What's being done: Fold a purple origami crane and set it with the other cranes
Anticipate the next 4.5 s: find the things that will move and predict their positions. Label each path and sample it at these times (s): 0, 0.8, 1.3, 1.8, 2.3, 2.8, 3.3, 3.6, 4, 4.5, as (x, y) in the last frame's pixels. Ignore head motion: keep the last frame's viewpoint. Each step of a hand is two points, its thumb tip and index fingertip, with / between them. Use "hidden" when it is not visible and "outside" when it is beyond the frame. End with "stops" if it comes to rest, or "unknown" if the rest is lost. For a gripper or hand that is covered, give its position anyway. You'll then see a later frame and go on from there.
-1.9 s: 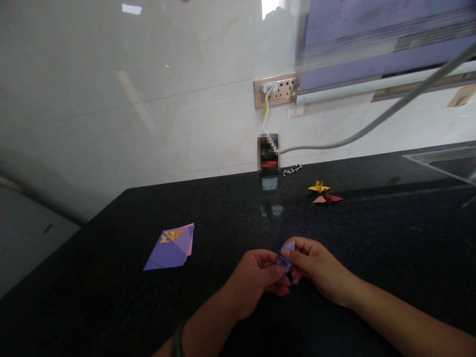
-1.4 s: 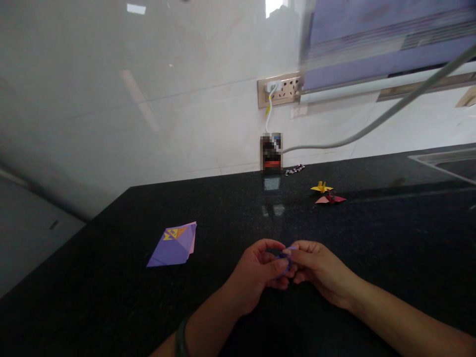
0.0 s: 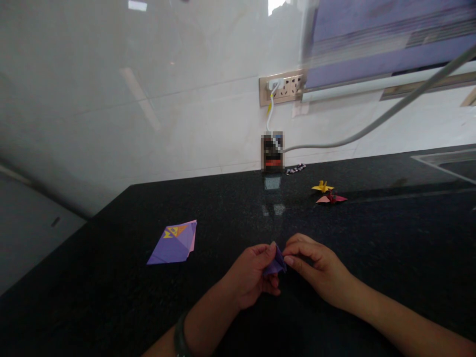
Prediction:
purple origami crane: (277, 264) (284, 271) (282, 275) (283, 278) (281, 274) (283, 265) (284, 265) (285, 271) stops
left hand: (275, 244)/(282, 256) (290, 262)/(288, 268) (287, 260)/(288, 265) (292, 266)/(290, 268) (290, 263)/(291, 261) (290, 261)/(289, 259) (289, 260)/(288, 259) (291, 264)/(291, 261) stops
right hand: (287, 258)/(283, 264) (291, 260)/(287, 263) (291, 264)/(290, 266) (299, 268)/(292, 267) (299, 264)/(291, 265) (301, 268)/(295, 271) (300, 271)/(291, 271) (298, 267)/(291, 262) (298, 263)/(288, 260) (298, 266)/(289, 264)

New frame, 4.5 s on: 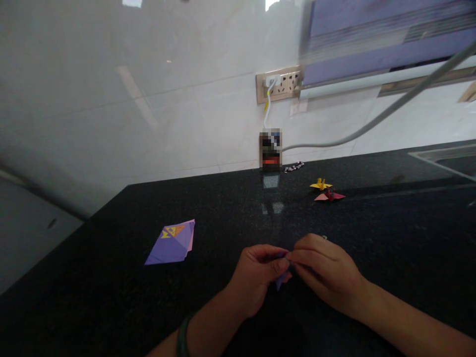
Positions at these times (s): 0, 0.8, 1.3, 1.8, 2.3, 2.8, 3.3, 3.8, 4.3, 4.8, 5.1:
left hand: (291, 263)/(289, 255) (289, 261)/(288, 257) (288, 262)/(287, 257) (288, 260)/(288, 259) (288, 260)/(287, 256) (286, 258)/(285, 256) (285, 255)/(285, 255) (288, 261)/(288, 254) (286, 258)/(286, 254) (287, 257)/(285, 257) (284, 251)/(285, 256)
right hand: (297, 264)/(288, 262) (298, 269)/(287, 266) (295, 261)/(287, 257) (296, 262)/(288, 257) (297, 268)/(284, 263) (297, 269)/(285, 264) (293, 254)/(291, 262) (287, 257)/(291, 265) stops

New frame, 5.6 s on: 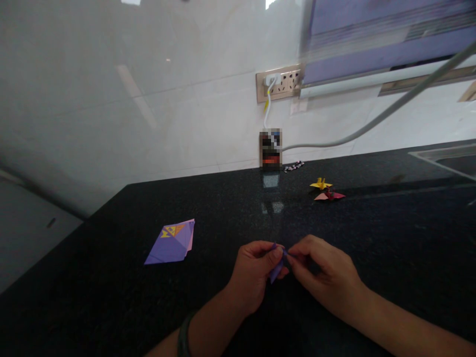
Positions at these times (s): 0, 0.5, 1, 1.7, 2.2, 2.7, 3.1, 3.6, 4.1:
left hand: (283, 251)/(283, 250) (285, 255)/(288, 255) (289, 256)/(290, 257) (283, 251)/(283, 252) stops
right hand: (294, 260)/(291, 263) (294, 259)/(288, 261) (295, 261)/(293, 266) (293, 252)/(292, 265) (285, 254)/(288, 266) (285, 255)/(287, 268) (289, 249)/(288, 261) (289, 254)/(288, 262) (290, 253)/(288, 261)

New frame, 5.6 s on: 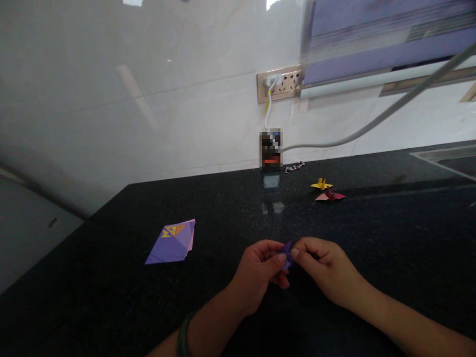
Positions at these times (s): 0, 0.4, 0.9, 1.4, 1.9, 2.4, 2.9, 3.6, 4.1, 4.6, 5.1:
purple origami crane: (286, 258) (283, 258) (291, 268) (282, 264) (282, 255) (281, 257) (288, 256) (288, 258) stops
left hand: (287, 255)/(288, 250) (280, 247)/(284, 253) (293, 260)/(291, 266) (286, 252)/(284, 255) (284, 250)/(282, 246) (277, 253)/(278, 239) (282, 251)/(286, 269) (278, 254)/(288, 280) (278, 255)/(289, 283) stops
right hand: (291, 250)/(297, 268) (295, 234)/(295, 255) (293, 240)/(293, 256) (290, 255)/(295, 269) (289, 253)/(287, 257) (287, 244)/(289, 259) (288, 254)/(295, 269) (291, 255)/(295, 269) (292, 255)/(294, 270) stops

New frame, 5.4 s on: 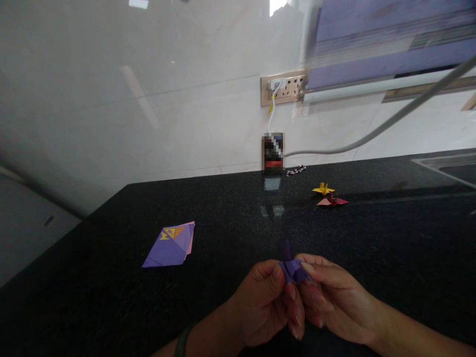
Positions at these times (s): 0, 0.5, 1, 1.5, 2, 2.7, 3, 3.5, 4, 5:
purple origami crane: (293, 270) (294, 271) (295, 272) (289, 264) (295, 257) (291, 264) stops
left hand: (281, 267)/(296, 297) (282, 268)/(298, 300) (283, 268)/(301, 301) (272, 255)/(282, 288) (257, 246)/(257, 268) (277, 257)/(281, 277) (273, 256)/(277, 272) (252, 241)/(255, 253) (281, 256)/(287, 279) (280, 255)/(286, 280)
right hand: (298, 263)/(301, 279) (300, 264)/(303, 281) (300, 263)/(303, 280) (298, 259)/(306, 277) (303, 256)/(313, 273) (297, 265)/(304, 278) (297, 265)/(302, 278) (299, 266)/(309, 279) (300, 260)/(309, 278) (323, 232)/(315, 253)

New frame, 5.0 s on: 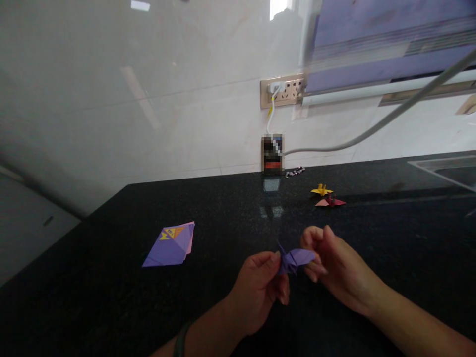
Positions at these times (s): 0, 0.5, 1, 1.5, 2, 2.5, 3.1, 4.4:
purple origami crane: (292, 261) (289, 263) (300, 249) (292, 264) (293, 263) (297, 267) (290, 264) (293, 264)
left hand: (279, 253)/(284, 277) (270, 255)/(276, 275) (254, 238)/(269, 266) (277, 259)/(286, 283) (276, 259)/(286, 284) (281, 262)/(291, 290) (274, 257)/(280, 276) (280, 262)/(287, 283)
right hand: (320, 230)/(313, 251) (302, 256)/(311, 274) (306, 250)/(317, 268) (307, 261)/(310, 274) (308, 251)/(313, 267) (322, 229)/(310, 255) (297, 264)/(305, 277) (308, 254)/(318, 285)

